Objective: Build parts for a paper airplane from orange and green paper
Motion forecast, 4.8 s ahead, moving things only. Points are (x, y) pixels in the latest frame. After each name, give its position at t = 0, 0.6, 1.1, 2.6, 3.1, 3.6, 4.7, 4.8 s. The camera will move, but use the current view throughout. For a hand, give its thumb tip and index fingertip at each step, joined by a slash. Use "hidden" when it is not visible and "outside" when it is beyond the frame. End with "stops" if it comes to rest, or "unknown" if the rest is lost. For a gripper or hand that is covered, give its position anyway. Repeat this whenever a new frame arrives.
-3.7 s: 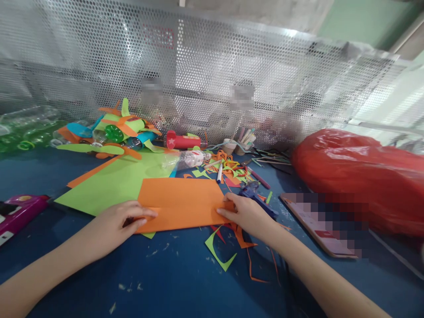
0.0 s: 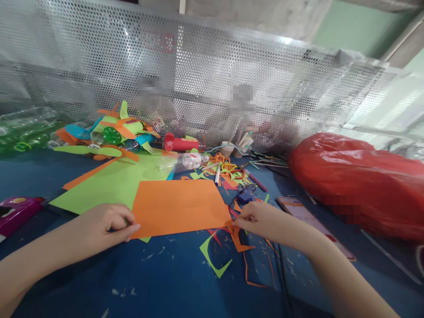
orange paper sheet: (180, 208) (178, 206) (178, 206) (172, 196) (191, 183) (186, 190) (176, 173) (177, 172)
left hand: (139, 226)/(119, 249) (156, 241)/(170, 234) (158, 237)/(163, 242) (141, 229)/(142, 183) (166, 190)/(175, 188) (172, 193)/(167, 177) (162, 182)/(162, 180) (163, 183)/(163, 180)
right hand: (231, 220)/(255, 227) (198, 235)/(184, 223) (197, 240)/(192, 234) (227, 198)/(224, 198) (219, 194)/(221, 194) (217, 198)/(221, 200) (232, 165)/(234, 164) (232, 163)/(234, 161)

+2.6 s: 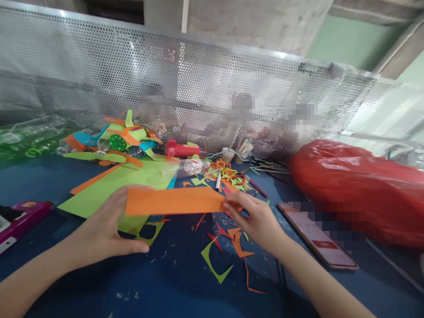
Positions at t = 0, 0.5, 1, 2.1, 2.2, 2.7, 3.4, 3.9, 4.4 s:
orange paper sheet: (175, 201) (193, 189) (187, 195) (178, 179) (179, 178) (178, 182) (177, 181) (178, 180) (176, 175)
scissors with yellow and red handles: (229, 175) (229, 175) (229, 175) (229, 175) (229, 175) (233, 173) (232, 160) (252, 143) hidden
left hand: (145, 232)/(146, 188) (169, 195)/(177, 193) (175, 198)/(170, 183) (165, 187)/(165, 185) (166, 188)/(166, 185) (168, 191)/(168, 187) (166, 192)/(167, 189) (165, 192)/(167, 188) (162, 188)/(164, 184)
right hand: (227, 203)/(224, 203) (220, 199)/(221, 199) (218, 204)/(222, 205) (232, 171)/(234, 170) (232, 169)/(234, 167) (233, 165)/(234, 165) (227, 164)/(229, 162) (240, 138)/(242, 144) unknown

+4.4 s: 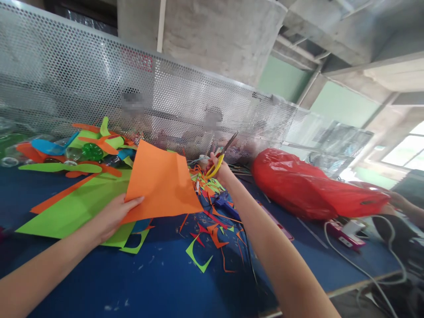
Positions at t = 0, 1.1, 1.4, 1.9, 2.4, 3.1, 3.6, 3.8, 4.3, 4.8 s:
orange paper sheet: (161, 182) (141, 160) (141, 158) (141, 158) (140, 157) (141, 158) (139, 157) (139, 158) (142, 157) (150, 162)
left hand: (149, 195)/(150, 191) (134, 178)/(132, 168) (135, 178)/(133, 169) (134, 178)/(132, 169) (134, 177)/(132, 167) (135, 177)/(132, 168) (134, 177)/(132, 167) (134, 177)/(132, 167) (135, 179)/(136, 170) (141, 182)/(141, 173)

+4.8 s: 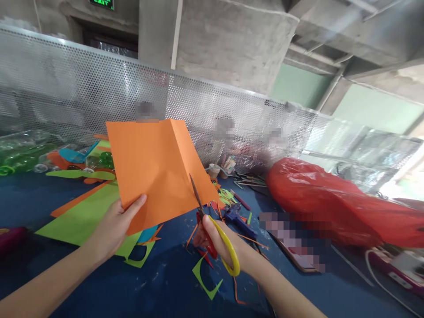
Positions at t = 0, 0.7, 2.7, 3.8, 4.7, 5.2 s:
orange paper sheet: (158, 172) (158, 171) (159, 176) (165, 182) stops
left hand: (147, 192)/(148, 182) (149, 196)/(151, 185) (148, 195)/(149, 184) (153, 202)/(155, 191) (153, 201)/(152, 187) (154, 203)/(156, 191)

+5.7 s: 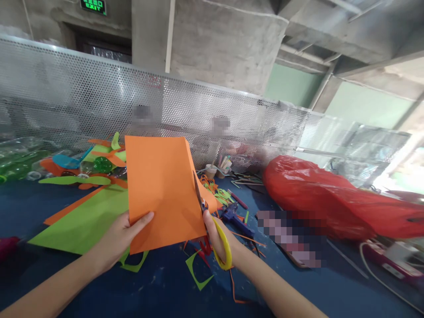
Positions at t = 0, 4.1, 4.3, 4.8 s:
orange paper sheet: (165, 191) (163, 211) (161, 210) (164, 220)
right hand: (201, 210)/(191, 229) (199, 208)/(194, 228) (198, 210)/(203, 235) (200, 210)/(191, 234)

